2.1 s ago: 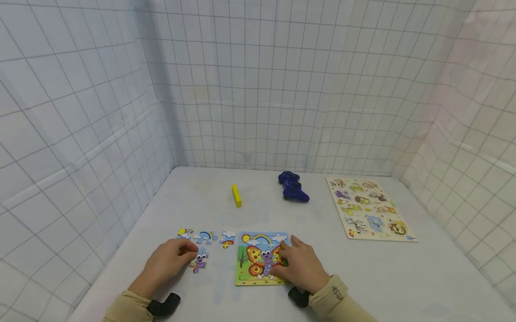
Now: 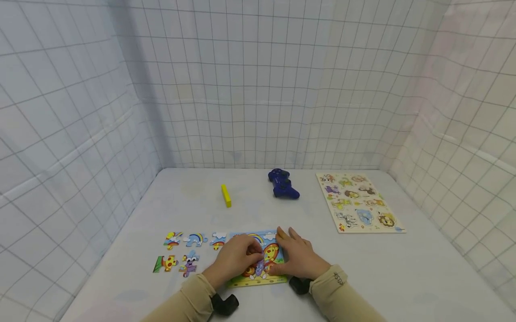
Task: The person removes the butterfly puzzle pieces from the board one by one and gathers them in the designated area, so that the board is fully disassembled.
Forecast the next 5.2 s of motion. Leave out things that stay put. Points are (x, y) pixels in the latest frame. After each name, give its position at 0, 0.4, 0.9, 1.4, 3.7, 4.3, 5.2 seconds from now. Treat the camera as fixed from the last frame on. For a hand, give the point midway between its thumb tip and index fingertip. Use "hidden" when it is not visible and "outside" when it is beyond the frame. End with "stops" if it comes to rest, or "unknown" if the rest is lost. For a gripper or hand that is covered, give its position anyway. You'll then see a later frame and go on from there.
puzzle piece with yellow spotted wing: (272, 252) (272, 253) (272, 252) (272, 252) (214, 257) (214, 260) hidden
left hand: (255, 255) (255, 255) (255, 252) (257, 251) (198, 257) (198, 259) (218, 258)

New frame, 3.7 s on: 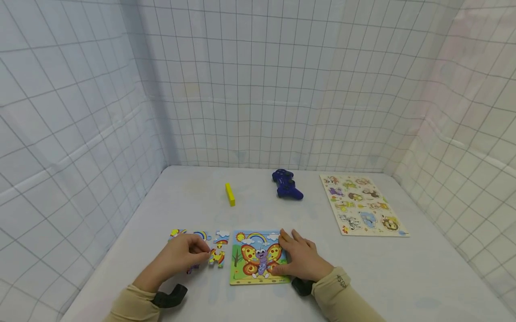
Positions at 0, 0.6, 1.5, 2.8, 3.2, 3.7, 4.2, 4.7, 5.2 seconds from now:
green corner puzzle piece with red wing edge: (239, 272) (239, 272) (239, 272) (242, 272) (242, 272) (241, 271) (239, 265) (196, 276) (159, 286)
left hand: (202, 255) (202, 257) (222, 256) (234, 269) (233, 265) (232, 260) (227, 254) (186, 265) (151, 277)

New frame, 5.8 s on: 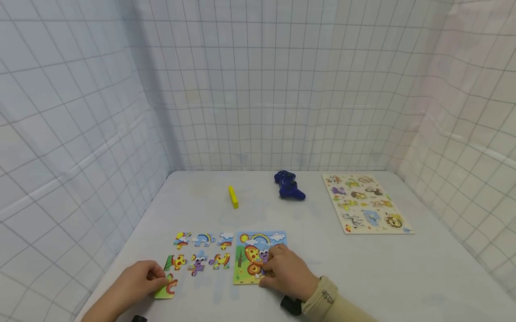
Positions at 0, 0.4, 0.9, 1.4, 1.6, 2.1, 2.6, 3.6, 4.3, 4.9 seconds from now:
puzzle piece with purple butterfly lower body: hidden hidden hidden (263, 270) (263, 270) (263, 270) (263, 270) (262, 266) (224, 264) (193, 287)
left hand: (158, 280) (161, 276) (243, 258) (248, 265) (245, 268) (246, 269) (247, 267) (244, 264) (206, 260) (176, 284)
right hand: (251, 278) (252, 278) (252, 280) (250, 260) (257, 254) (259, 274) (259, 276) stops

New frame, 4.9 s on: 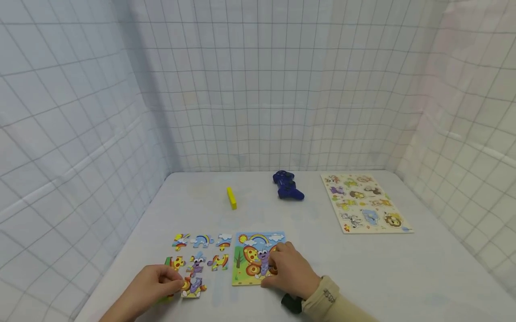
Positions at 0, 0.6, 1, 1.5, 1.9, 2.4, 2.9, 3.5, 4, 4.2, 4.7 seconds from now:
left hand: (175, 284) (175, 285) (176, 281) (245, 264) (259, 269) (262, 267) (262, 265) (264, 263) (266, 261) stops
right hand: (258, 279) (258, 279) (257, 279) (258, 278) (255, 258) (269, 242) stops

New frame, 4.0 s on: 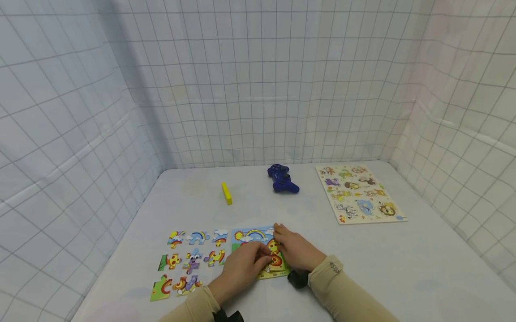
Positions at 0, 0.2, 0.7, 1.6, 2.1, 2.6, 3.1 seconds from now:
green corner puzzle piece with round orange wing: (276, 262) (276, 262) (275, 263) (268, 254) (259, 254) (217, 267) hidden
left hand: (262, 256) (263, 255) (265, 257) (256, 247) (247, 248) (208, 261) unknown

